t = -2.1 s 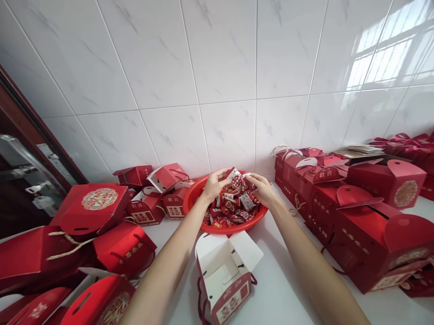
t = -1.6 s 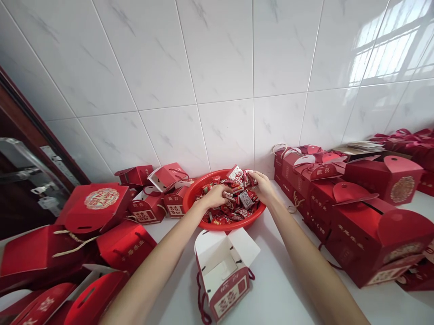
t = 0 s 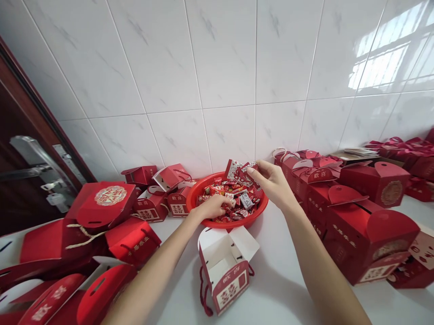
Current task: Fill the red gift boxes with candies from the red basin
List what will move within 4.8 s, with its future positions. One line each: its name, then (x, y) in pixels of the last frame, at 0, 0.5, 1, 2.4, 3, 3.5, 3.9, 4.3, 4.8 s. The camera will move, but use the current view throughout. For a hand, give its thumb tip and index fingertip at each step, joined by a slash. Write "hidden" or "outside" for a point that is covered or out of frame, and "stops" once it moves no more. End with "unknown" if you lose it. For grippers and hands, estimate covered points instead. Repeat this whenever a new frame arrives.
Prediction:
red gift box with double-happiness label and red cord handles: (226, 269) (226, 269) (226, 269) (232, 281) (231, 273) (229, 273) (232, 274) (234, 275) (234, 285)
bunch of red and white candy packets: (240, 172) (246, 168) (242, 181) (228, 273) (228, 277) (228, 277) hidden hidden hidden
left hand: (223, 212)/(232, 213) (228, 196)/(224, 207) (214, 237)/(219, 229) (204, 276)/(219, 251) (206, 266)/(218, 241) (210, 268)/(221, 240) (218, 267)/(227, 228) (218, 268)/(233, 244) (234, 259)/(231, 261)
right hand: (246, 168)/(259, 179) (256, 166)/(275, 175) (249, 179)/(272, 188) (217, 247)/(216, 251) (249, 227)/(256, 228) (242, 295)/(247, 267) (233, 320)/(251, 281) outside/(255, 285) unknown

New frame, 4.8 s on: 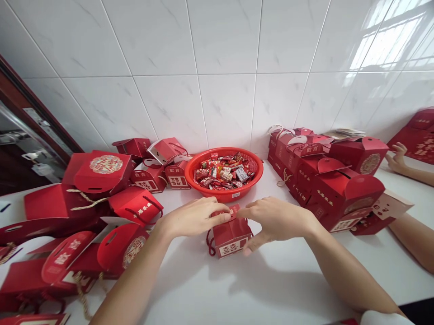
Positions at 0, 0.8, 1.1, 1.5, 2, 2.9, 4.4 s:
red gift box with double-happiness label and red cord handles: (231, 235) (231, 227) (234, 225) (234, 226) (238, 222) (251, 220) (424, 141)
left hand: (232, 214)/(229, 218) (228, 222)/(227, 209) (231, 219)/(230, 207) (230, 212)/(232, 198) (231, 193)/(239, 176) (246, 208)/(240, 196) (229, 189)/(226, 187)

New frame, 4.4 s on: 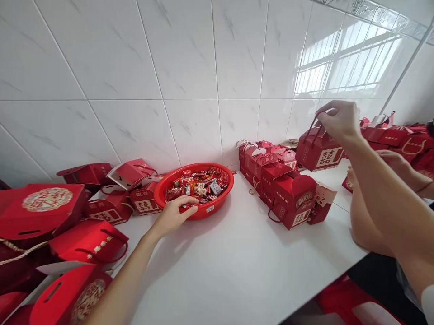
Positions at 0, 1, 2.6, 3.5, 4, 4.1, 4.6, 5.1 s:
red gift box with double-happiness label and red cord handles: (319, 151) (303, 165) (300, 168) stops
bright red gift box with gold lettering and red cord handles: (88, 244) (88, 244) (88, 244) (88, 244) (89, 245) (92, 244) (136, 228) (175, 242)
small red gift box with round gold emblem: (44, 209) (44, 209) (44, 209) (44, 209) (44, 209) (44, 209) (69, 209) (131, 228)
left hand: (201, 205)/(199, 204) (198, 208)/(199, 207) (198, 207)/(199, 208) (168, 194)/(168, 190) (96, 211)/(85, 226) (99, 211)/(87, 228) (148, 203)/(146, 206) (194, 216)/(196, 214)
right hand: (319, 118)/(314, 116) (286, 149)/(289, 147) unknown

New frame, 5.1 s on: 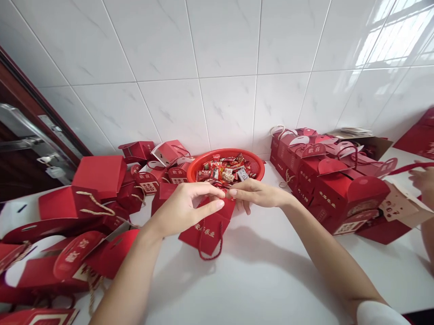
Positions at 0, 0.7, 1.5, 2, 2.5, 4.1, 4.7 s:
bright red gift box with gold lettering and red cord handles: (207, 226) (225, 234) (214, 240) (212, 239) (214, 235) (236, 225) (240, 225)
left hand: (225, 202)/(226, 200) (232, 218)/(236, 222) (201, 237)/(215, 221) (205, 215)/(212, 202) (206, 233)/(214, 206) unknown
right hand: (228, 193)/(234, 208) (238, 236)/(234, 220) (219, 224)/(217, 222) (218, 248)/(224, 231) (222, 258)/(225, 229) (255, 237)/(248, 203) (257, 232)/(247, 202)

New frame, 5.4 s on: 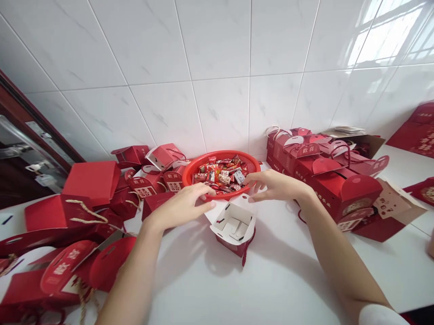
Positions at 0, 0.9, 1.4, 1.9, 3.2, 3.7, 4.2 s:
bunch of candy packets with red heart pattern: hidden (227, 160) (231, 154) (231, 153) (228, 155) (242, 149) (240, 151)
left hand: (215, 203)/(216, 200) (227, 157)/(224, 161) (226, 152)/(224, 157) (223, 158)/(227, 162) (232, 162)/(236, 162) (209, 180)/(208, 178) (217, 182)/(211, 183)
right hand: (248, 200)/(242, 189) (230, 161)/(233, 162) (235, 155)/(238, 159) (236, 143)/(240, 152) (228, 159)/(231, 162) (241, 144)/(241, 147) (239, 147)/(240, 149)

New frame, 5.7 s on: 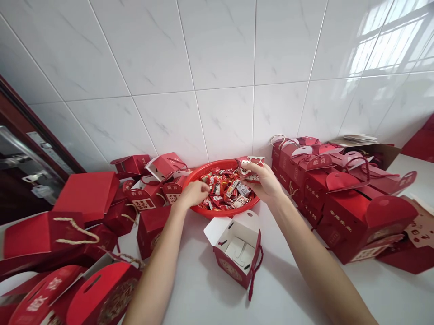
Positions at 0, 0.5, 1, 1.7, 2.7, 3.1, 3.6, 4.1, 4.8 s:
bunch of candy packets with red heart pattern: (250, 169) (261, 162) (255, 167) (265, 161) (269, 160) stops
left hand: (209, 194)/(212, 193) (212, 193)/(212, 184) (207, 184)/(207, 177) (232, 189)/(247, 178) (227, 181)/(238, 174) (226, 184)/(237, 177) (246, 186)/(254, 180) (248, 190)/(250, 189) (239, 198)/(251, 187)
right hand: (240, 164)/(245, 166) (251, 160)/(252, 159) (247, 163)/(245, 159) (256, 157)/(254, 152) (261, 155)/(260, 150) stops

